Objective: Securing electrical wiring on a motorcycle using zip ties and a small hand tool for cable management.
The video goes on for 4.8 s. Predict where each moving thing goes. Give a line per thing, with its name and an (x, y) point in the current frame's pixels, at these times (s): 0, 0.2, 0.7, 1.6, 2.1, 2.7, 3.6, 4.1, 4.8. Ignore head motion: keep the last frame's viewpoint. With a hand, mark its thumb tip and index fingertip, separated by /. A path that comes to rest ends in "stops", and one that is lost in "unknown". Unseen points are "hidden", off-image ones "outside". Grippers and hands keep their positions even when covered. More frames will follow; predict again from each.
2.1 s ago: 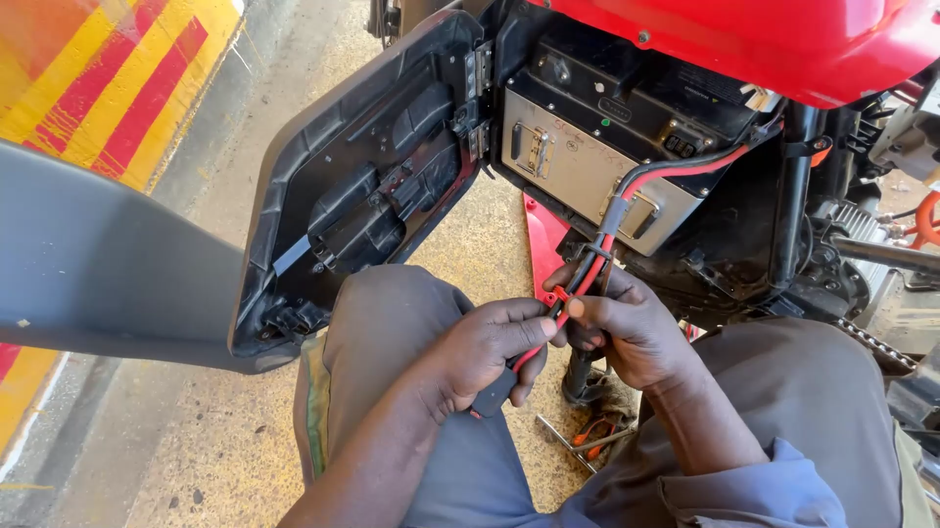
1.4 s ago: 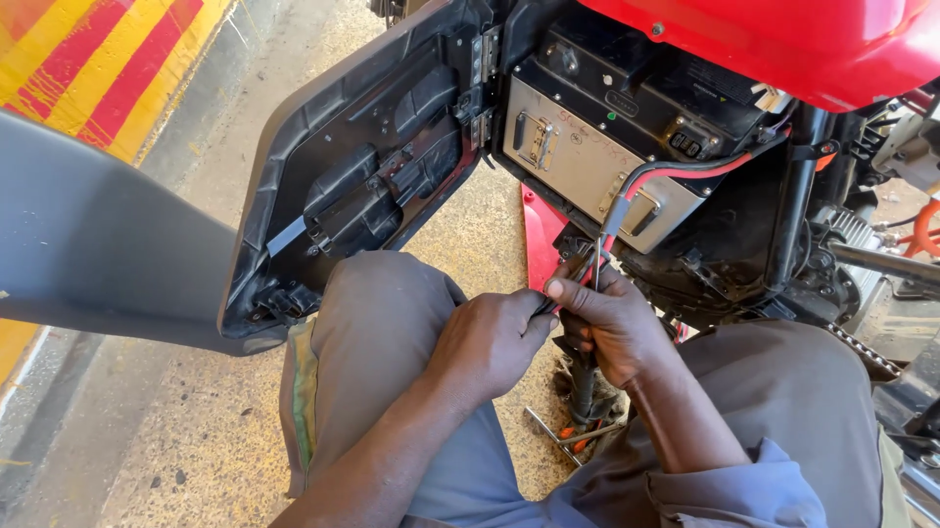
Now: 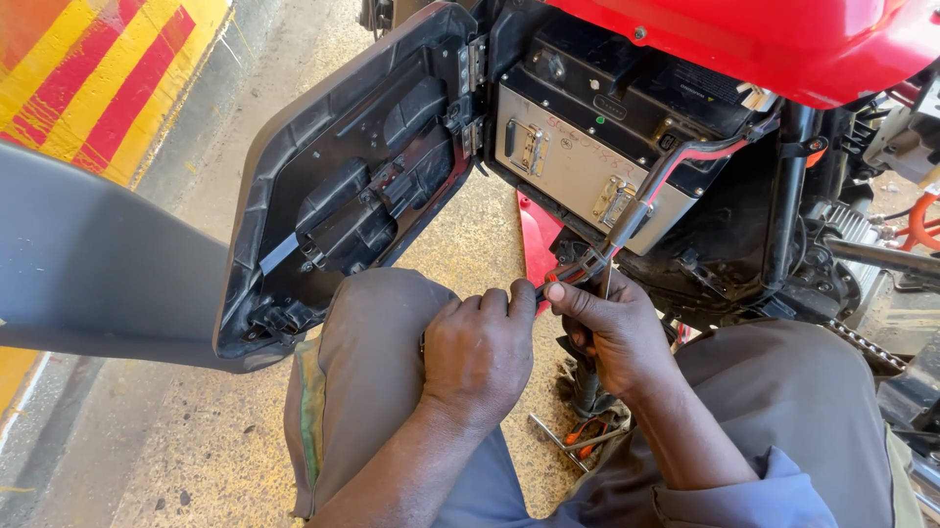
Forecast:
red and black power cable with plug: (618, 235) (620, 234) (612, 215) (601, 222) (591, 225) (569, 231) (562, 219) (573, 234) (573, 240)
knife with black wrapped handle: (593, 340) (593, 340) (593, 341) (587, 348) (590, 352) (579, 356) (579, 323) (594, 306) (577, 328)
left hand: (519, 311)/(518, 287) (517, 315)/(517, 289) (548, 319)/(533, 309) (548, 324)/(559, 336) (560, 326)/(563, 337) (532, 308)/(547, 328) (516, 296)/(515, 261) (516, 296)/(521, 283) (512, 296)/(519, 289)
right hand: (555, 288)/(562, 289) (562, 285)/(562, 293) (559, 293)/(553, 264) (553, 306)/(557, 286) (583, 268)/(573, 291) (555, 277)/(562, 301) (601, 252)/(564, 257) (559, 273)/(550, 304) (536, 292)/(542, 325)

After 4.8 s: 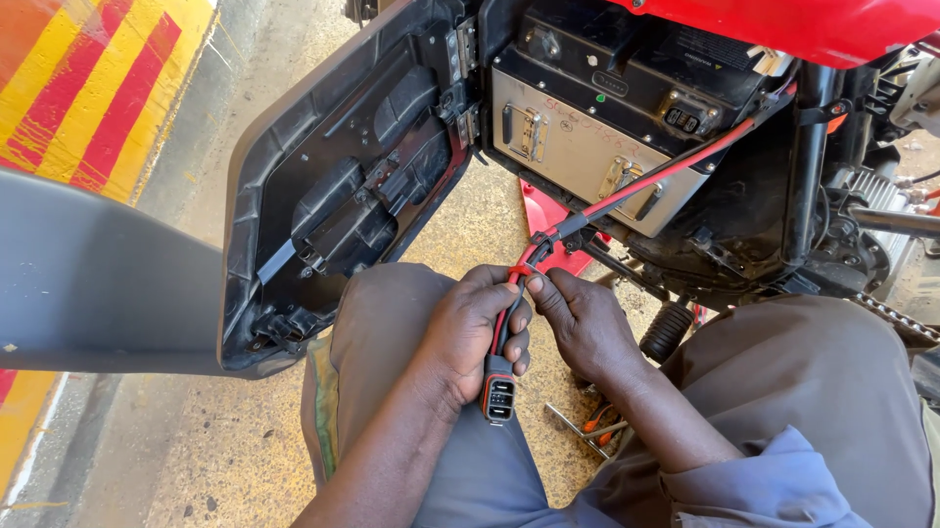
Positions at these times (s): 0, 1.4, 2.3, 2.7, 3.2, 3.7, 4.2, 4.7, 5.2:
red and black power cable with plug: (571, 224) (562, 219) (571, 217) (571, 221) (578, 228) (591, 211) (619, 196) (601, 188) (724, 299)
knife with black wrapped handle: (580, 315) hidden hidden hidden hidden (585, 315) (601, 305) (696, 347) (819, 426)
left hand: (511, 287)/(519, 278) (522, 291)/(515, 265) (520, 295)/(518, 271) (514, 276)/(514, 264) (517, 283)/(513, 273) (566, 324)/(548, 280) (563, 328)/(586, 345) (547, 312)/(529, 318) (662, 429)/(655, 448)
right hand: (536, 281)/(545, 314) (535, 281)/(558, 303) (539, 283)/(561, 306) (537, 284)/(537, 306) (535, 289)/(545, 316) (569, 253)/(574, 269) (612, 257)/(585, 261) (785, 275)/(746, 287) (767, 420)/(779, 442)

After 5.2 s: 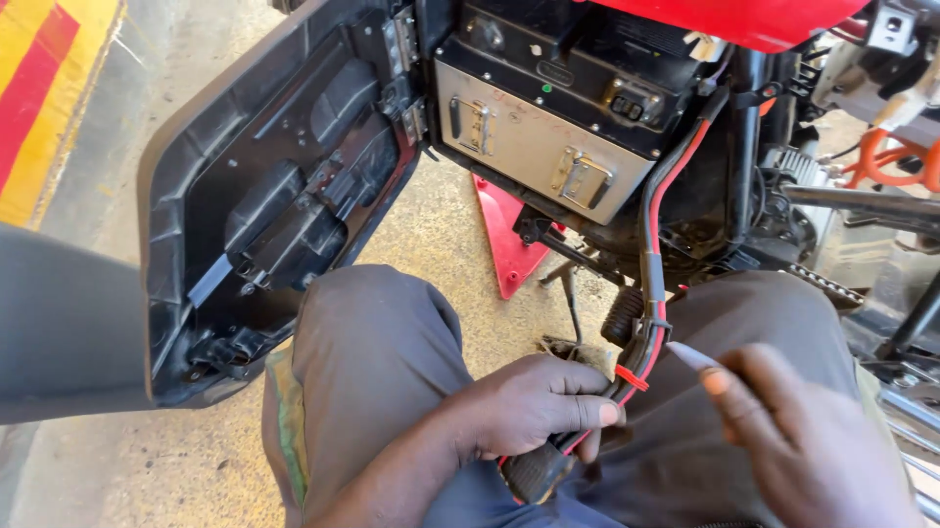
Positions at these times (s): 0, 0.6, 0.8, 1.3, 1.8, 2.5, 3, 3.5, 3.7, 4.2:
red and black power cable with plug: (652, 279) (686, 292) (673, 294) (690, 293) (687, 294) (677, 284) (672, 290) (544, 241) (527, 233) (530, 227)
knife with black wrapped handle: (749, 389) (929, 495) (912, 476) (856, 461) (848, 473) (858, 473) (871, 487) (812, 370) (562, 329) (551, 332)
left hand: (605, 412)/(601, 431) (670, 446)/(677, 453) (665, 443)/(677, 450) (668, 454)/(694, 451) (667, 456)/(683, 458) (664, 448)/(676, 456) (662, 454)/(665, 461) (493, 350)/(489, 334) (467, 329)/(477, 331) (457, 312)/(480, 316)
right hand: (703, 389)/(716, 408) (792, 470)/(803, 464) (745, 442)/(794, 427) (683, 430)/(745, 445) (680, 422)/(737, 458) (681, 423)/(752, 462) (676, 433)/(741, 467) (857, 330)/(757, 348) (573, 281)/(548, 319) (509, 306)/(515, 337)

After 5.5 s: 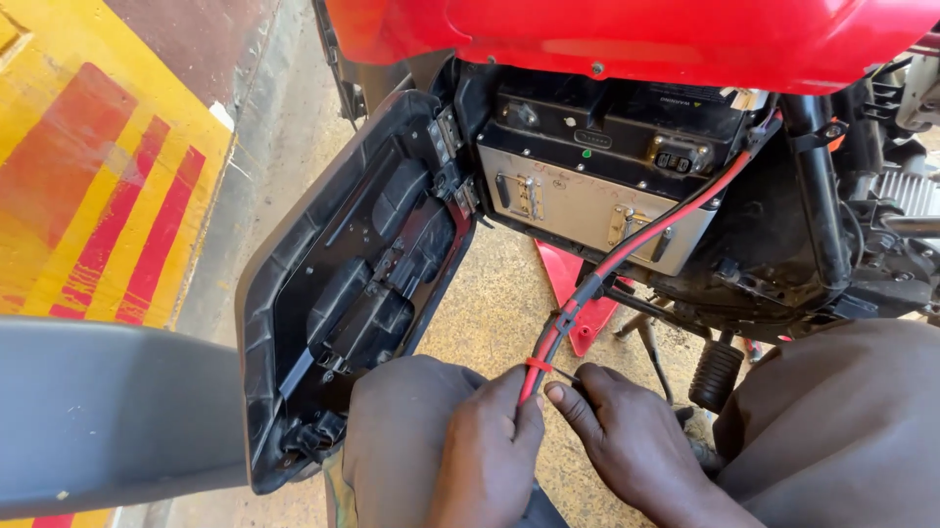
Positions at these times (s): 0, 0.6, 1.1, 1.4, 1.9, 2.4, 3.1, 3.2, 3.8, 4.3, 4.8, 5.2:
red and black power cable with plug: (586, 290) (590, 294) (591, 296) (584, 292) (587, 299) (586, 304) (594, 292) (595, 292) (594, 296) (589, 288) (610, 293) (614, 287)
knife with black wrapped handle: (632, 414) (637, 413) (631, 418) (635, 408) (610, 406) (607, 408) (622, 406) (620, 404) (627, 411) (615, 408) (618, 430) (619, 402)
left hand: (536, 406)/(541, 389) (523, 416)/(519, 394) (522, 416)/(518, 385) (520, 405)/(537, 397) (519, 395)/(548, 389) (523, 402)/(546, 395) (537, 436)/(554, 398) (539, 434)/(558, 396) (538, 423)/(566, 395) (542, 421)/(564, 397) (571, 437)/(572, 407) (555, 433)/(554, 413)
right hand: (561, 387)/(594, 413) (547, 392)/(588, 415) (543, 392)/(590, 425) (567, 376)/(591, 409) (548, 386)/(575, 417) (547, 387)/(574, 426) (573, 386)/(581, 413) (562, 394)/(583, 415) (559, 391)/(595, 424) (567, 387)/(578, 408) (594, 377)/(598, 382) (598, 384)/(577, 372)

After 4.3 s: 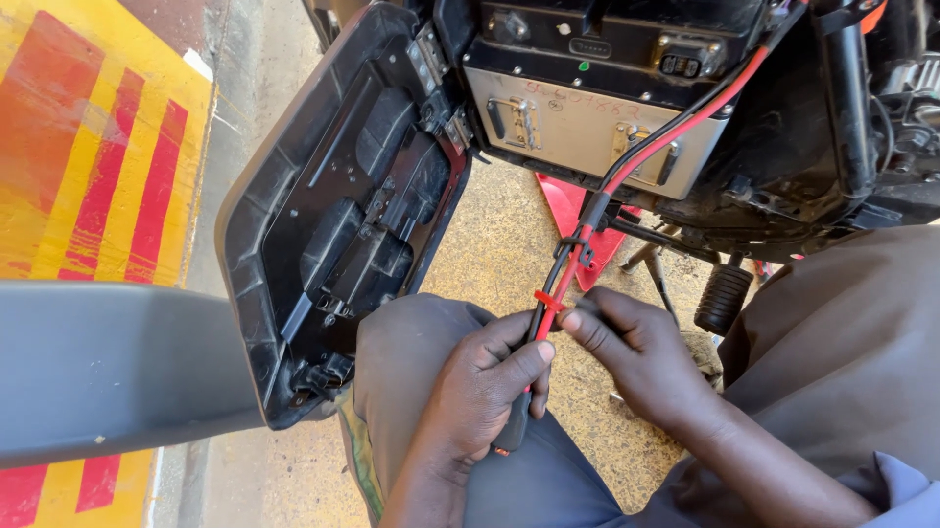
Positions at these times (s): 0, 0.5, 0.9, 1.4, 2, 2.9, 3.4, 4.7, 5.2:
red and black power cable with plug: (595, 210) (619, 215) (624, 207) (608, 210) (605, 216) (617, 222) (608, 219) (594, 207) (602, 215)
knife with black wrapped handle: (624, 337) (627, 359) (629, 330) (629, 345) (632, 347) (622, 363) (615, 361) (635, 327) (643, 329)
left hand: (546, 353)/(569, 328) (578, 368)/(578, 338) (560, 365)/(559, 345) (513, 332)/(508, 306) (540, 325)/(515, 329) (540, 326)/(520, 325) (535, 325)/(517, 327) (539, 338)/(562, 332) (543, 344)/(567, 342)
right hand: (572, 319)/(584, 340) (601, 307)/(606, 311) (605, 313)/(583, 302) (571, 318)/(584, 341) (557, 326)/(586, 346) (574, 344)/(590, 355) (564, 345)/(581, 353) (588, 315)/(602, 338) (566, 331)/(606, 348)

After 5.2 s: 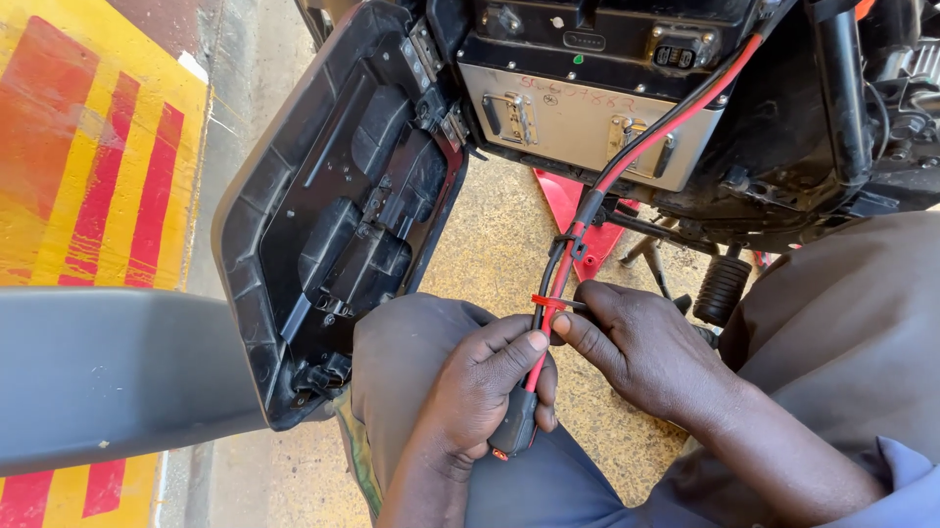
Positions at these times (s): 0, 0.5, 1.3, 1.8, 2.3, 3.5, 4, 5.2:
red and black power cable with plug: (589, 207) (586, 203) (592, 219) (600, 218) (600, 234) (599, 229) (593, 223) (584, 205)
knife with black wrapped handle: (634, 320) (624, 321) (634, 330) (610, 343) (619, 349) (628, 343) (615, 334) (626, 315)
left hand: (534, 339)/(559, 336) (547, 348)/(561, 336) (540, 350)/(563, 351) (538, 350)/(571, 351) (549, 352)/(566, 359) (527, 341)/(552, 332) (530, 338)/(553, 334) (524, 355)/(559, 337)
right hand: (557, 325)/(598, 341) (567, 313)/(582, 330) (549, 326)/(588, 351) (582, 283)/(563, 300) (557, 302)/(560, 324) (565, 320)/(582, 343) (575, 306)/(578, 347) (595, 290)/(592, 306)

